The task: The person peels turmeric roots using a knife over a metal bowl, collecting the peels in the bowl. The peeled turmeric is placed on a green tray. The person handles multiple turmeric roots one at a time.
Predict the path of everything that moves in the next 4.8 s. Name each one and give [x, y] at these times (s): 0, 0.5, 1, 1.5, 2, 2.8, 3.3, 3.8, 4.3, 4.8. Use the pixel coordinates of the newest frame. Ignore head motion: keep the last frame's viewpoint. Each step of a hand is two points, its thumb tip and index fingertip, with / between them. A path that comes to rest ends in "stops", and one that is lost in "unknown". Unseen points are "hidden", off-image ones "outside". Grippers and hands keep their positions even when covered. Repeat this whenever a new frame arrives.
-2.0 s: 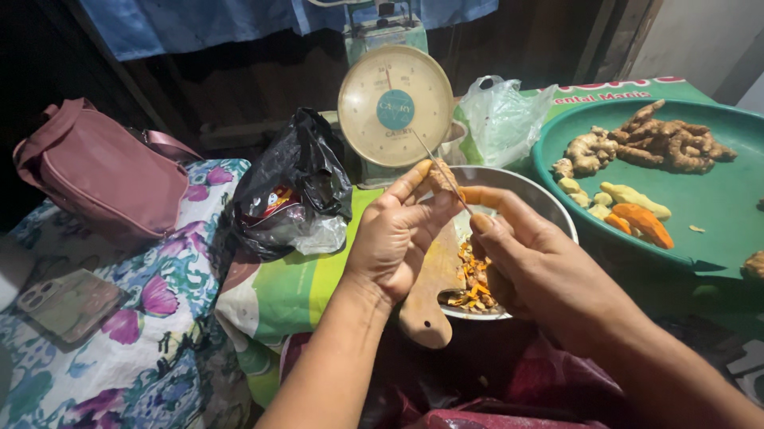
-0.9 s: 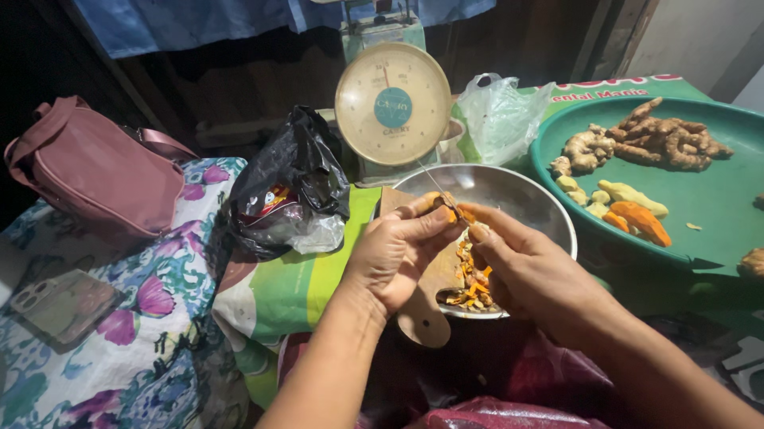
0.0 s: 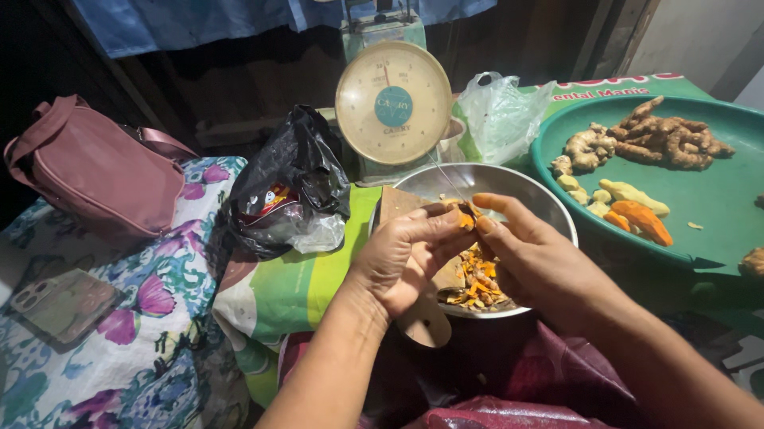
orange turmeric root: [462, 217] [465, 219] [434, 204] [430, 197] [432, 196] [453, 209] [442, 216] [424, 208] [431, 211] [429, 212]
kitchen knife with dark handle: [474, 214] [498, 218] [473, 218] [455, 216] [458, 212] [470, 214] [496, 215] [449, 231] stops
left hand: [449, 219]/[457, 206] [453, 236]/[463, 203] [431, 210]/[426, 185] [427, 206]/[428, 188] [431, 208]/[428, 185] [448, 220]/[451, 201] [432, 215]/[432, 209] [418, 206]/[423, 199] [420, 211]/[426, 211] [420, 210]/[425, 206]
right hand: [482, 218]/[467, 208] [512, 215]/[487, 214] [483, 229]/[468, 208] [462, 233]/[440, 206] [470, 231]/[446, 208] [479, 224]/[466, 220] [510, 217]/[486, 197] [460, 250]/[441, 212] [456, 249]/[445, 217] [461, 253]/[444, 225]

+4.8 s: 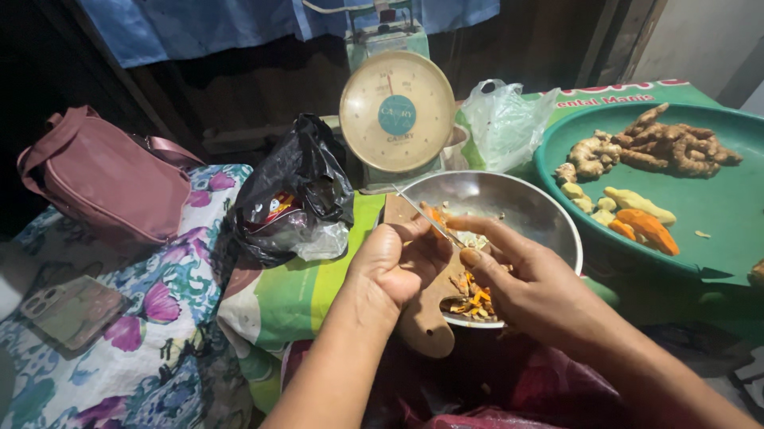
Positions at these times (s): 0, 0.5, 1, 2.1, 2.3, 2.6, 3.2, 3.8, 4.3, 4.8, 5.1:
orange turmeric root: [434, 219] [444, 229] [458, 236] [445, 222] [444, 222] [454, 232] [452, 230] [451, 228] [454, 235] [448, 232] [446, 230]
kitchen knife with dark handle: [454, 240] [458, 238] [469, 230] [460, 238] [460, 238] [471, 232] [472, 230] [473, 222] [492, 214] [482, 228] [474, 234]
left hand: [426, 217]/[431, 213] [435, 224]/[437, 219] [448, 229]/[448, 220] [434, 223]/[438, 220] [438, 226]/[441, 218] [442, 226]/[452, 220] [437, 223]/[449, 212] [441, 217]/[459, 200] [440, 225]/[456, 221] [442, 223]/[450, 206] [438, 225]/[451, 204]
right hand: [467, 260]/[450, 232] [471, 254]/[455, 234] [479, 243]/[465, 237] [478, 255]/[460, 226] [471, 251]/[450, 215] [482, 243]/[459, 217] [484, 242]/[452, 223] [492, 237]/[466, 214] [505, 217]/[476, 207] [501, 240]/[487, 216] [488, 246]/[478, 211]

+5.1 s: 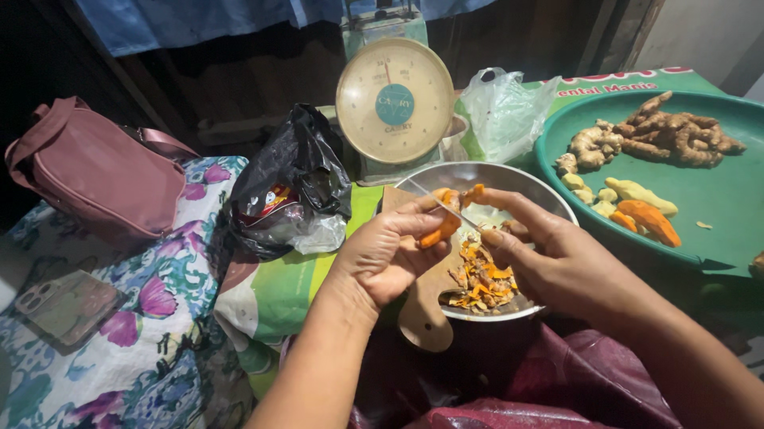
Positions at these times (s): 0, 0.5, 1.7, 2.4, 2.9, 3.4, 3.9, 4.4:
orange turmeric root: [444, 222] [446, 221] [442, 217] [443, 221] [448, 222] [450, 221] [455, 211] [424, 201]
kitchen knife with dark handle: [473, 225] [471, 218] [471, 225] [475, 225] [471, 214] [502, 202] [535, 212] [468, 213]
left hand: [436, 216]/[449, 195] [443, 212]/[451, 194] [433, 215]/[447, 192] [434, 214]/[445, 195] [439, 211]/[446, 205] [438, 214]/[443, 207] [460, 212]/[462, 202] [415, 192]/[423, 186]
right hand: [487, 237]/[477, 201] [473, 231]/[451, 191] [493, 238]/[467, 215] [494, 236]/[472, 224] [483, 227]/[462, 196] [506, 203]/[490, 228] [504, 219]/[490, 231] [478, 228]/[461, 195]

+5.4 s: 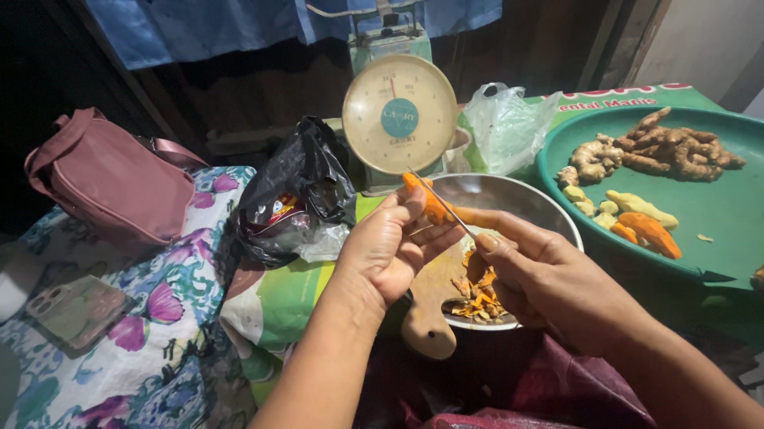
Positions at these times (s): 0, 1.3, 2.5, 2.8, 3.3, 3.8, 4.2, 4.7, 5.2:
orange turmeric root: [427, 200] [437, 204] [437, 224] [462, 243] [462, 232] [463, 226] [465, 231] [461, 206] [457, 205]
kitchen knife with dark handle: [467, 229] [471, 225] [482, 223] [482, 220] [496, 220] [474, 222] [471, 218] stops
left hand: [419, 196]/[429, 185] [438, 207]/[429, 199] [430, 205]/[441, 207] [456, 224]/[467, 207] [444, 204]/[451, 200] [449, 208]/[456, 199] [447, 212]/[457, 200] [441, 206]/[441, 194] [446, 207]/[446, 195]
right hand: [486, 245]/[462, 222] [492, 241]/[459, 210] [505, 234]/[475, 199] [502, 234]/[469, 203] [509, 218]/[491, 219] [494, 237]/[467, 214] [483, 230]/[462, 218] [494, 226]/[469, 200] [487, 225]/[461, 203]

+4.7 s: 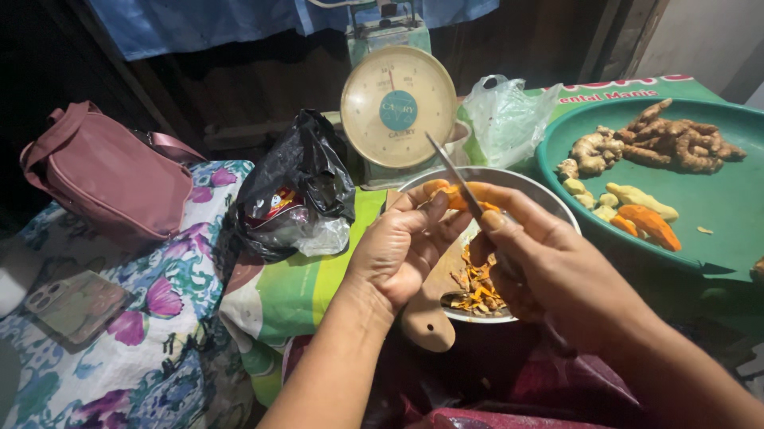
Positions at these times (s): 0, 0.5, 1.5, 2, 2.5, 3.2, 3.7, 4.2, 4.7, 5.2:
orange turmeric root: [461, 200] [457, 199] [464, 203] [428, 205] [434, 204] [434, 211] [438, 208] [439, 203] [449, 215] [453, 213]
kitchen knife with dark handle: [475, 209] [471, 207] [516, 215] [449, 229] [454, 226] [459, 221] [489, 207] [460, 222] [464, 219] [472, 214]
left hand: [441, 200]/[441, 188] [445, 201]/[446, 189] [437, 197]/[440, 197] [403, 182]/[412, 197] [414, 191]/[420, 200] [422, 191]/[427, 199] [424, 195]/[437, 201] [421, 196]/[432, 200] [439, 202]/[447, 207] [439, 203]/[457, 203]
right hand: [494, 220]/[468, 194] [486, 219]/[460, 197] [529, 206]/[494, 216] [467, 244]/[446, 226] [469, 255]/[450, 207] [473, 242]/[455, 218] [507, 219]/[500, 229] [479, 246]/[455, 207] [474, 235]/[461, 211] [487, 230]/[460, 203]

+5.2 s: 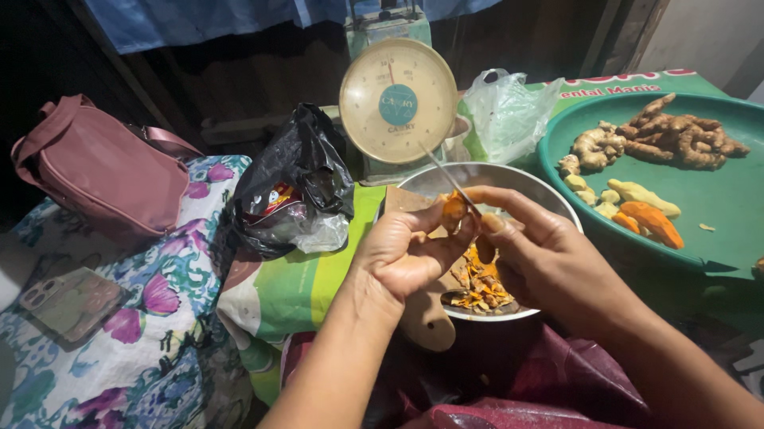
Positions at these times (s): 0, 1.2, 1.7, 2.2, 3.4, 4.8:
orange turmeric root: [454, 209] [451, 194] [462, 199] [460, 197] [442, 196] [450, 195]
kitchen knife with dark handle: [474, 210] [467, 208] [467, 202] [499, 199] [465, 208] [472, 205]
left hand: [440, 199]/[458, 198] [440, 185]/[455, 191] [449, 194]/[471, 193] [436, 175]/[462, 182] [444, 205]/[448, 182] [456, 209]/[446, 172]
right hand: [489, 225]/[461, 198] [475, 232]/[458, 187] [486, 224]/[463, 199] [519, 197]/[479, 181] [484, 232]/[464, 205] [486, 234]/[472, 194]

